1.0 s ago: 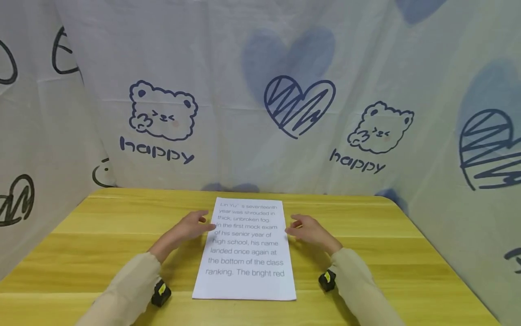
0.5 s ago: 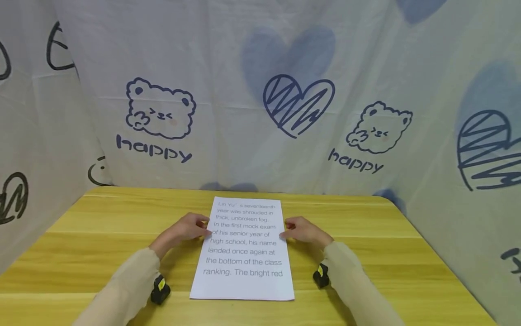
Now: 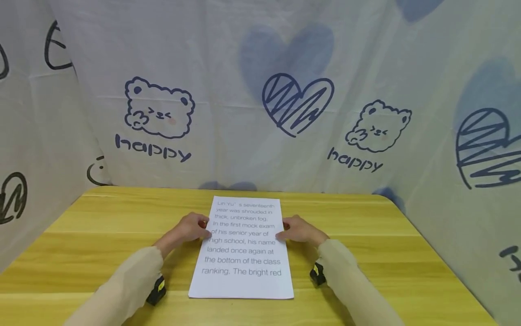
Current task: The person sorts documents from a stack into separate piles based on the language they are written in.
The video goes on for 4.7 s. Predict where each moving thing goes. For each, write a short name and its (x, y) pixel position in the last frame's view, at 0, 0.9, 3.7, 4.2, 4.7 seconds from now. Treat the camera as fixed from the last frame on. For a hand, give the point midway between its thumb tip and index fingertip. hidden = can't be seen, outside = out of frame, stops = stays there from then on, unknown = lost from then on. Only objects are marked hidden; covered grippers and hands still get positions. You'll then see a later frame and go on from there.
white sheet with English text: (244, 242) (244, 239) (154, 239) stops
left hand: (212, 226) (214, 214) (129, 223) (115, 221) (163, 208)
right hand: (273, 230) (274, 216) (199, 217) (200, 214) (230, 208)

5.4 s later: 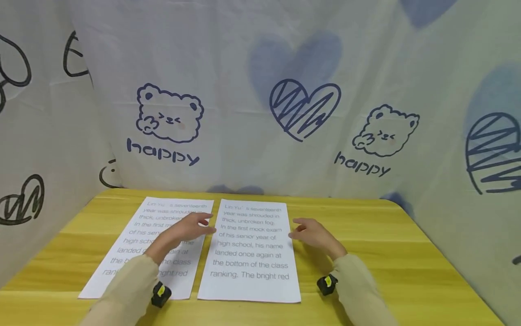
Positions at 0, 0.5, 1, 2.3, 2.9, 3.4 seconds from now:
white sheet with English text: (252, 244) (252, 244) (252, 244) (253, 243) (254, 242) (255, 222)
left hand: (215, 220) (218, 221) (218, 224) (223, 220) (222, 219) (216, 205)
right hand: (289, 224) (282, 231) (287, 227) (283, 223) (289, 220) (293, 213)

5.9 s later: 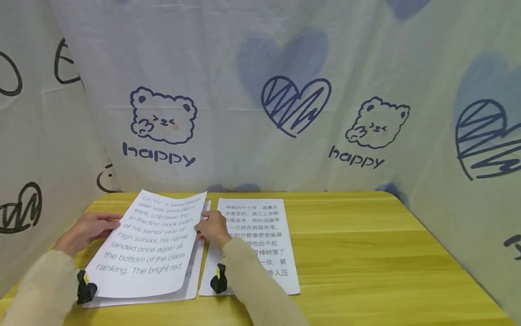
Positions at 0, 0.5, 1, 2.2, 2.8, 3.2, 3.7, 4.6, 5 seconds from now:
white sheet with English text: (158, 235) (159, 244) stops
right hand: (201, 217) (202, 222) (207, 221) (278, 207) (283, 217) (281, 219) (278, 219) (280, 211) (280, 210)

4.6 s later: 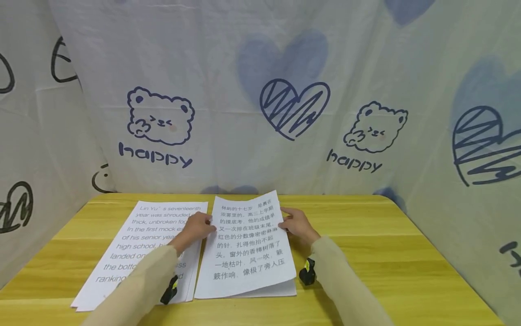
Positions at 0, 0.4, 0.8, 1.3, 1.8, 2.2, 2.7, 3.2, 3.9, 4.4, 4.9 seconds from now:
white sheet with Chinese text: (247, 242) (245, 235) (247, 234) (255, 229) (277, 222) (306, 224) (332, 243) (340, 247) stops
left hand: (214, 221) (210, 215) (211, 210) (218, 204) (239, 199) (265, 200) (290, 214) (299, 222) (304, 225) (304, 215) (252, 202)
right hand: (277, 214) (277, 212) (278, 211) (287, 207) (308, 200) (328, 199) (350, 211) (362, 218) (365, 222) (355, 210) (322, 202)

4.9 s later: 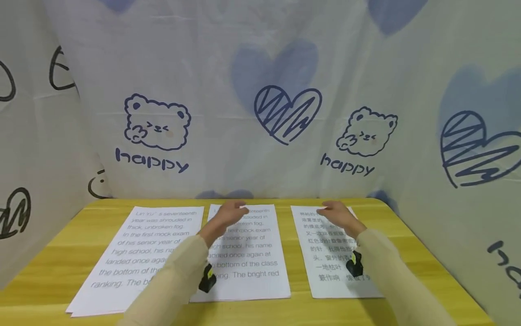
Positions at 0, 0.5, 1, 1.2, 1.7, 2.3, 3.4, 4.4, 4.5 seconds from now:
white sheet with English text: (242, 247) (242, 247) (241, 247) (241, 247) (242, 246) (242, 244) (234, 220) (190, 227) (189, 229)
left hand: (247, 205) (210, 218) (211, 227) (208, 231) (211, 226) (214, 228) (197, 203) unknown
right hand: (316, 205) (282, 216) (274, 227) (273, 232) (270, 232) (268, 230) (268, 204) (230, 209) (230, 209)

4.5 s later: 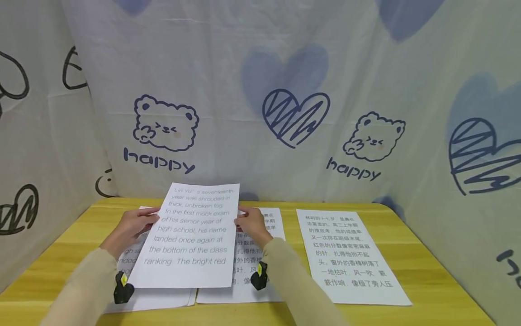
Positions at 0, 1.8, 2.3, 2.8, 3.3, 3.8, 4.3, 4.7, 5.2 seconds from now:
white sheet with English text: (195, 230) (159, 250) stops
right hand: (236, 211) (202, 227) (218, 218) (261, 210) (281, 219) (283, 226) (279, 228) (280, 230) (276, 231)

